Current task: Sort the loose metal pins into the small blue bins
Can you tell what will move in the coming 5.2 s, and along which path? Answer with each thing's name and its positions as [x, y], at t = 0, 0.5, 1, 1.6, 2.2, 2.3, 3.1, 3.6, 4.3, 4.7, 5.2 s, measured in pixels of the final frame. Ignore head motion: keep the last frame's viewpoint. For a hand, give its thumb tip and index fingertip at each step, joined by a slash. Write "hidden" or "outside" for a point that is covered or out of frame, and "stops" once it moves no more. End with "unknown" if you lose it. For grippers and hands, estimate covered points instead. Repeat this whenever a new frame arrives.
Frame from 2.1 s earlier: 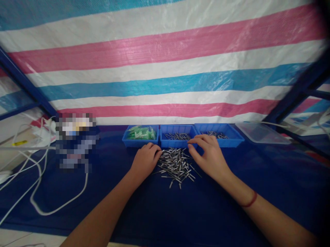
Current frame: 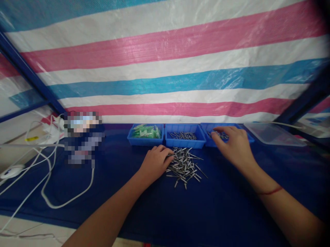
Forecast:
small metal pin: hidden hidden hidden hidden [179, 149] [182, 152] [185, 157] [183, 152] hidden hidden hidden
left hand: [173, 157]/[174, 155] [173, 158]/[173, 157] [173, 158]/[173, 158] [173, 158]/[173, 157] [174, 150]/[176, 150] [178, 153]/[180, 154] [186, 160]/[188, 160] [181, 154]/[181, 153] [182, 165]/[182, 162] [179, 158]/[181, 159] [179, 155]/[182, 157]
right hand: [213, 134]/[212, 131] [204, 140]/[202, 139] [203, 140]/[201, 140] [202, 141]/[200, 141] [186, 157]/[183, 148] [185, 157]/[181, 156] [187, 157]/[186, 156] [187, 156]/[185, 156] [221, 132]/[218, 131] [190, 152]/[188, 147] [187, 153]/[185, 154]

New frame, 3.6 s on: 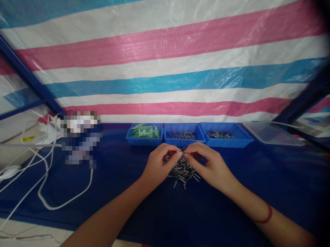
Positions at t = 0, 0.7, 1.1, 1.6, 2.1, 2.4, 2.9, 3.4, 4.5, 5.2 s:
left hand: [180, 154]/[180, 153] [181, 165]/[181, 162] [178, 158]/[180, 159] [178, 155]/[181, 157] [178, 159]/[180, 159] [183, 166]/[182, 161] [180, 165]/[182, 162] [179, 164]/[181, 163] [176, 151]/[179, 150] [181, 157]/[181, 154]
right hand: [186, 156]/[184, 156] [220, 132]/[218, 130] [189, 152]/[187, 147] [186, 153]/[184, 154] [184, 161]/[182, 154] [187, 161]/[181, 158] [186, 159]/[182, 160] [189, 158]/[183, 157] [181, 158]/[178, 161] [190, 150]/[189, 151]

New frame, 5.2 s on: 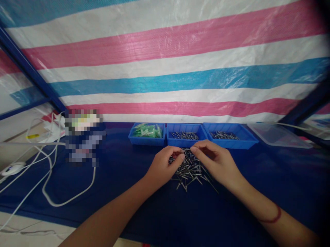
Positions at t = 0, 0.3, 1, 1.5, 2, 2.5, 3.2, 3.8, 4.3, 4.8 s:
small metal pin: [188, 149] [219, 130] hidden hidden hidden hidden hidden hidden hidden hidden
left hand: [184, 157]/[184, 154] [190, 172]/[187, 161] [181, 161]/[181, 162] [179, 156]/[183, 154] [184, 156]/[183, 151] [181, 151]/[182, 151] [192, 175]/[189, 162] [182, 164]/[181, 165] [182, 155]/[182, 153] [182, 153]/[183, 153]
right hand: [193, 149]/[193, 151] [223, 131]/[223, 132] [190, 155]/[188, 157] [187, 157]/[184, 157] [189, 155]/[185, 155] [184, 158]/[179, 161] [225, 129]/[224, 130] [206, 141]/[204, 142] [188, 156]/[185, 157] [184, 159]/[179, 161]

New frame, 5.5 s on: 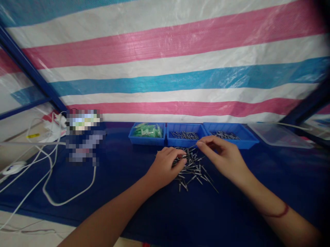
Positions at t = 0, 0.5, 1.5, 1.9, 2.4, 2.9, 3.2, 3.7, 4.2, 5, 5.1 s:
small metal pin: [195, 145] [220, 132] hidden hidden hidden hidden hidden hidden hidden hidden hidden
small metal pin: hidden hidden [185, 156] [184, 156] [199, 139] hidden hidden hidden hidden hidden hidden
small metal pin: hidden hidden hidden hidden hidden hidden hidden [184, 156] [184, 155] [224, 129] hidden
left hand: [186, 161]/[187, 157] [186, 167]/[186, 162] [184, 155]/[183, 153] [183, 154]/[184, 154] [187, 160]/[186, 154] [183, 162]/[182, 163] [181, 157]/[182, 158] [183, 155]/[185, 152] [183, 154]/[184, 154] [181, 160]/[180, 155] [181, 161]/[180, 156]
right hand: [201, 144]/[200, 144] [225, 130]/[225, 128] [185, 160]/[181, 161] [184, 160]/[180, 162] [205, 139]/[203, 142] [218, 133]/[217, 133] [196, 151]/[193, 150] [184, 162]/[183, 167] [186, 159]/[183, 160] [229, 128]/[231, 128] [226, 130]/[227, 127]

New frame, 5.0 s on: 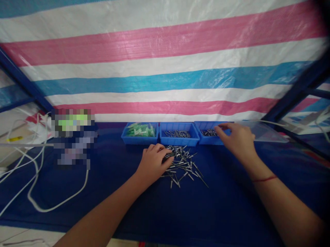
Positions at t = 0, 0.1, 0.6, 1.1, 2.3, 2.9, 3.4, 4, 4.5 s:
small metal pin: hidden hidden hidden [177, 151] [210, 130] hidden hidden hidden hidden
left hand: [173, 158]/[172, 154] [173, 159]/[172, 155] [169, 153]/[171, 155] [175, 154]/[177, 154] [171, 160]/[173, 158] [171, 158]/[171, 159] [171, 155]/[173, 156] [171, 151]/[174, 151] [176, 155]/[178, 152]
right hand: [217, 127]/[219, 126] [213, 128]/[215, 126] [180, 155]/[178, 153] [179, 152]/[177, 152] [215, 130]/[216, 130] [186, 147]/[185, 147] [183, 152]/[181, 153] [176, 162]/[175, 160] [175, 162]/[175, 165]

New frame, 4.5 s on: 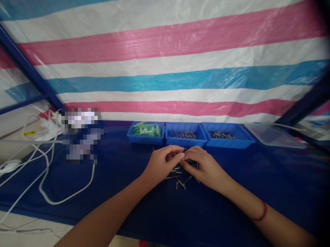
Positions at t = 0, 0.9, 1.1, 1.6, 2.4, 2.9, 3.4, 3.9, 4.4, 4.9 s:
small metal pin: [184, 154] [181, 151] [182, 151] [192, 142] hidden hidden hidden hidden hidden hidden
small metal pin: hidden hidden hidden hidden hidden [183, 152] [185, 154] [185, 152] [215, 127] hidden
left hand: [183, 156]/[185, 152] [179, 150]/[181, 149] [180, 151]/[183, 149] [181, 156]/[182, 150] [177, 159]/[177, 160] [182, 156]/[183, 156] [185, 159]/[187, 158] [184, 157]/[184, 157] [182, 160]/[180, 153] [177, 161]/[178, 156]
right hand: [181, 162]/[181, 166] [184, 156]/[180, 158] [184, 156]/[182, 158] [197, 143]/[195, 145] [207, 139]/[205, 138] [187, 154]/[185, 155] [188, 153]/[187, 154] [189, 153]/[186, 153] [219, 132]/[218, 133] [200, 145]/[198, 146]

